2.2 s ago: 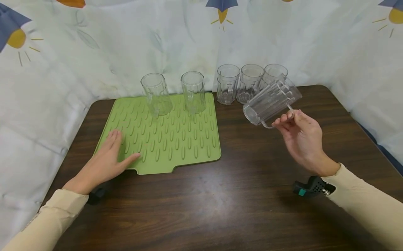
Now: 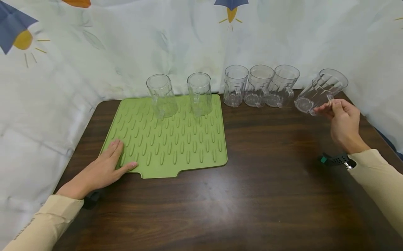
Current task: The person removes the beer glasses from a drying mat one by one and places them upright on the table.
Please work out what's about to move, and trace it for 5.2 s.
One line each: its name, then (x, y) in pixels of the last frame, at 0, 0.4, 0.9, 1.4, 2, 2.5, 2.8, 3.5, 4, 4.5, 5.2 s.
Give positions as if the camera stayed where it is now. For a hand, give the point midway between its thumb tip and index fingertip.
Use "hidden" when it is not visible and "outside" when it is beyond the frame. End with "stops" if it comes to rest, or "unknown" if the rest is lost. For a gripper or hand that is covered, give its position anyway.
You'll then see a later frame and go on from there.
clear glass beer mug: (320, 93) (316, 90) (311, 88) (305, 87) stops
right hand: (325, 102) (321, 98) (316, 95) (310, 94) (308, 94) (308, 94) (308, 93) (321, 89) (329, 78) (311, 73) (275, 76)

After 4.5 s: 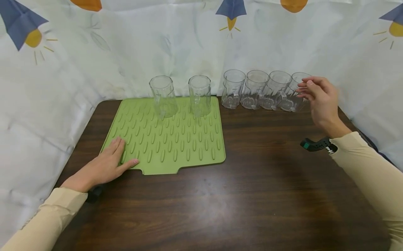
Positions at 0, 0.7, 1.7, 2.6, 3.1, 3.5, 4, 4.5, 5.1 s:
right hand: (302, 79) (271, 80) (224, 85) (187, 96) (171, 102) (168, 102) (161, 101) (154, 101) (150, 103)

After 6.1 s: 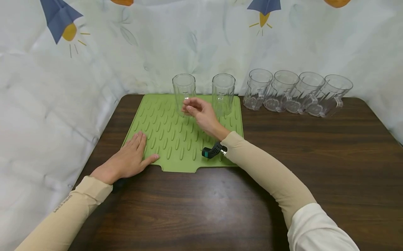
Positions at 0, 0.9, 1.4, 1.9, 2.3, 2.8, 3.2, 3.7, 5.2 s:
clear glass beer mug: (184, 95) (186, 94) (186, 95) (190, 96) (195, 96) (202, 93) (213, 93) (232, 102) (247, 121)
right hand: (178, 105) (182, 104) (185, 106) (192, 108) (200, 108) (209, 108) (220, 113) (234, 121) (249, 142)

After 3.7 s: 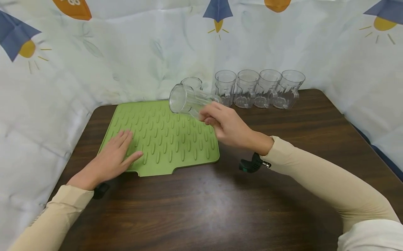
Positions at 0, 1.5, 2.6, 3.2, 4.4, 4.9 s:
clear glass beer mug: (194, 102) (211, 119) (211, 125) (211, 126) (208, 124) (206, 118)
left hand: (129, 143) (166, 125) (189, 132) (191, 134) (187, 133) (184, 128)
right hand: (197, 120) (215, 139) (213, 148) (213, 150) (210, 141) (224, 122)

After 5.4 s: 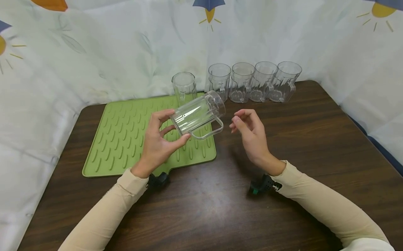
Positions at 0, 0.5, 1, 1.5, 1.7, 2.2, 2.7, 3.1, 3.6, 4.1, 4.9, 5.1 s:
clear glass beer mug: (198, 114) (202, 112) (206, 111) (206, 110) (206, 109) (205, 106) (203, 101) (207, 101) (219, 98) (229, 96) (234, 102) (233, 104)
left hand: (174, 125) (178, 123) (182, 123) (182, 121) (182, 120) (181, 118) (180, 114) (170, 113) (153, 117) (141, 124) unknown
right hand: (229, 117) (226, 123) (223, 123) (223, 120) (223, 117) (224, 112) (226, 107) (230, 107) (241, 104) (248, 103) (244, 110) (242, 112)

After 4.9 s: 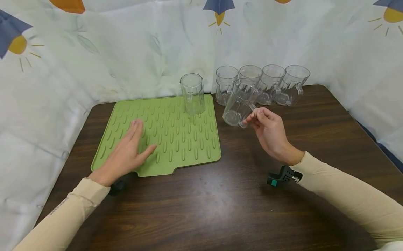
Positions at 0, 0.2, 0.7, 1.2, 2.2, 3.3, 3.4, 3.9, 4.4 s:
clear glass beer mug: (241, 103) (239, 105) (238, 107) (235, 109) (232, 110) stops
right hand: (250, 111) (248, 113) (244, 115) (241, 116) (232, 120) (247, 107) (251, 102) (249, 90) (235, 86)

